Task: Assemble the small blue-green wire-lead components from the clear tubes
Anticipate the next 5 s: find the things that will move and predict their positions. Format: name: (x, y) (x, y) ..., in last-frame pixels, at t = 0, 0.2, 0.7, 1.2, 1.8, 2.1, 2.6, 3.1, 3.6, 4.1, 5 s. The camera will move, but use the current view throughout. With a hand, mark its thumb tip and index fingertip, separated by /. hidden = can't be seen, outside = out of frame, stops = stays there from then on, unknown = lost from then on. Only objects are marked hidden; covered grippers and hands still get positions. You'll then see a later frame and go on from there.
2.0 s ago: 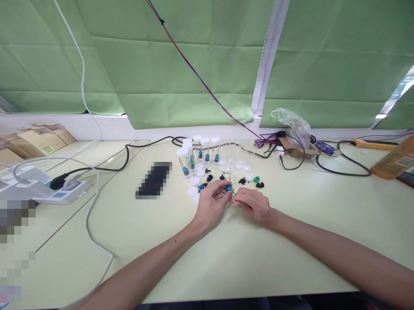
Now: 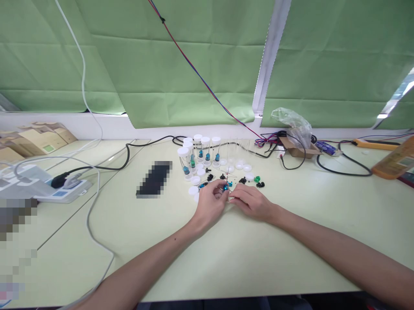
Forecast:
thin white-tipped pin: hidden hidden hidden hidden hidden hidden (233, 197) (234, 194) (235, 182) (233, 180) (231, 181)
right hand: (232, 201)/(230, 201) (232, 201)/(232, 202) (234, 201)/(232, 200) (234, 200)/(228, 197) (237, 199)/(225, 194) (236, 199)/(225, 194) (234, 200)/(229, 197) (236, 198)/(231, 196) (239, 187)/(232, 183) (238, 185)/(231, 181) (237, 187)/(228, 183)

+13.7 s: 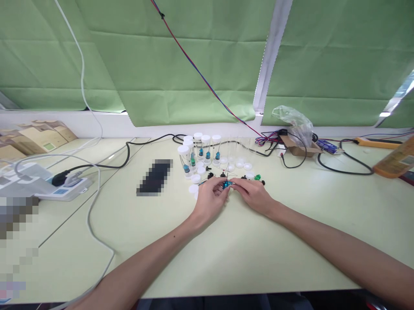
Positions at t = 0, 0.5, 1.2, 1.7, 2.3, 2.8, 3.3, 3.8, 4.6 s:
right hand: (234, 187)/(229, 183) (235, 188)/(229, 185) (236, 187)/(230, 186) (236, 186)/(230, 185) (238, 187)/(230, 187) (235, 188)/(230, 188) (237, 186)/(234, 188) (237, 183)/(237, 187) (236, 180)/(240, 189)

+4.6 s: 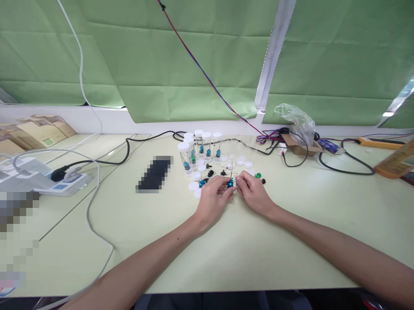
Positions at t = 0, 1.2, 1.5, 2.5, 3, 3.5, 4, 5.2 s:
blue component with wire lead: (231, 183) (229, 183) (229, 185) (224, 180) stops
left hand: (235, 187)/(234, 183) (234, 186)/(237, 182) (235, 187)/(238, 186) (232, 179)/(229, 181) stops
right hand: (236, 178)/(241, 187) (234, 177)/(242, 189) (235, 177)/(242, 190) (241, 173)/(241, 182) (240, 173)/(242, 184) (239, 172)/(244, 185) (239, 174)/(238, 172) (239, 177)/(245, 185)

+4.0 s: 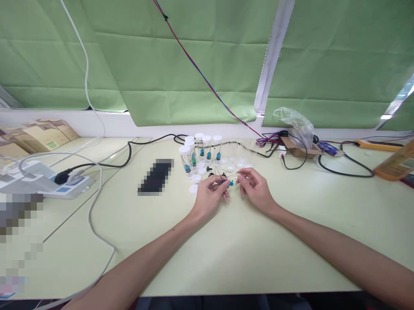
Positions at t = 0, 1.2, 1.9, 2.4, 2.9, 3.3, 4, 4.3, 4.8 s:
right hand: (239, 177)/(239, 174) (239, 179)/(245, 188) (237, 181)/(239, 182) (238, 181)/(236, 180) (239, 179)/(238, 183) (239, 179)/(240, 185) (238, 177)/(239, 182) (238, 180)/(238, 174) (239, 180)/(236, 178)

